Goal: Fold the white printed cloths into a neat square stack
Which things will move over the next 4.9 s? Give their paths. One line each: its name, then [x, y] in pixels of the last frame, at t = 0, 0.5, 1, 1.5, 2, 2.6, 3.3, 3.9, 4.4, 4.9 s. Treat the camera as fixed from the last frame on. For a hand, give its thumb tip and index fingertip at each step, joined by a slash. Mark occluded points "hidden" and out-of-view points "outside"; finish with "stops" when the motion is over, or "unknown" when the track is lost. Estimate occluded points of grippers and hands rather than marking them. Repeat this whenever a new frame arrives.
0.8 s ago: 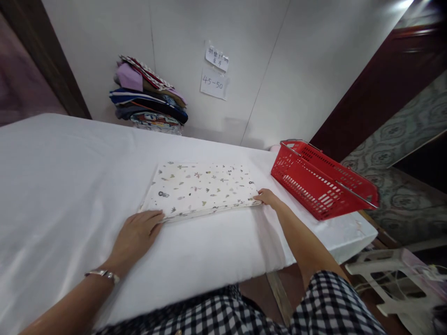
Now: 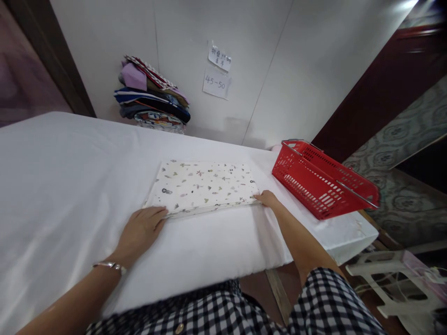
left hand: [163, 218]/[167, 212] [155, 215]/[167, 209] [144, 227]/[157, 219] [147, 228]/[155, 220] [146, 229]/[155, 220] [147, 229]/[155, 220] [147, 227]/[158, 219] [156, 226]/[165, 215] [172, 226]/[176, 219] [171, 227]/[176, 220]
right hand: [254, 196]/[259, 199] [258, 194]/[260, 194] [257, 211]/[262, 204] [243, 204]/[247, 193] [238, 190]/[244, 182] [236, 178]/[240, 172] [254, 196]/[253, 190] [265, 213]/[263, 208] [262, 209]/[262, 203] [261, 211]/[263, 204]

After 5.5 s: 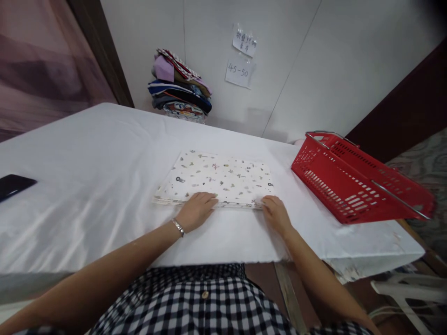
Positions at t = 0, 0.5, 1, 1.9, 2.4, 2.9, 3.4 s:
left hand: [212, 208]/[219, 203] [209, 208]/[214, 205] [164, 202]/[168, 203] [174, 182]/[170, 173] stops
right hand: [263, 206]/[259, 201] [251, 209]/[246, 204] [244, 205]/[240, 204] [189, 164]/[194, 156] [181, 161]/[186, 154] [183, 162]/[188, 154] [204, 163]/[210, 157]

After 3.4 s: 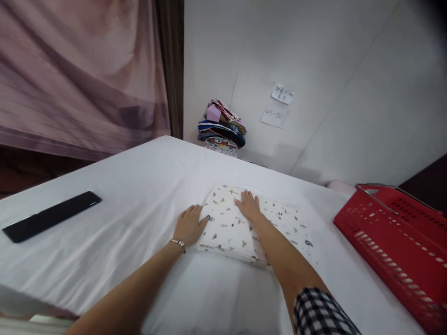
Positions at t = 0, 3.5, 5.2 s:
white printed cloth: [253, 226] [260, 233] [250, 229]
left hand: [206, 217]/[204, 208] [204, 189]/[220, 201] [226, 185]/[222, 183]
right hand: [236, 200]/[242, 193] [203, 203]/[207, 197] [297, 216]/[290, 207]

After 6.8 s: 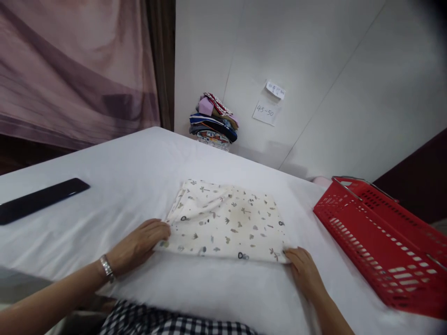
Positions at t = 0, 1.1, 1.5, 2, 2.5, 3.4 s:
left hand: [155, 238]/[168, 238] [151, 257]/[165, 251] [150, 258]/[165, 251] [152, 258]/[166, 251] [150, 257]/[166, 248] [192, 183]/[193, 181]
right hand: [295, 261]/[284, 253] [188, 202]/[186, 202] [187, 205]/[183, 203] [193, 186]/[192, 186] [196, 182]/[194, 182] [225, 216]/[229, 204]

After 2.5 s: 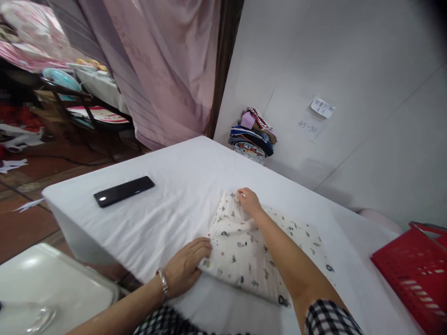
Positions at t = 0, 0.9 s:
left hand: [197, 265]/[212, 261] [233, 194]/[233, 192]
right hand: [238, 194]/[236, 194] [264, 237]/[267, 224]

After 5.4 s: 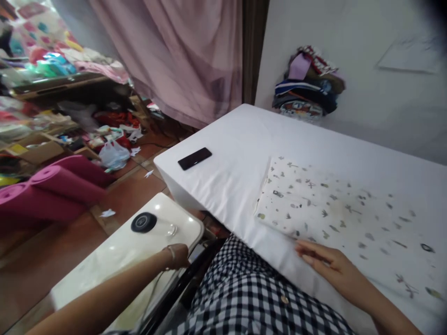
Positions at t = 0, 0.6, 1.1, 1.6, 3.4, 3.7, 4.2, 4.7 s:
white printed cloth: [342, 219] [342, 219] [334, 215] [330, 213] [319, 203] [328, 203] [341, 205] [355, 207]
right hand: [306, 257]/[295, 243] [361, 258]/[344, 243] outside [425, 261]/[432, 254] [411, 197]/[423, 192] [394, 198]/[401, 188] [376, 225]/[375, 212] [342, 238]/[337, 220]

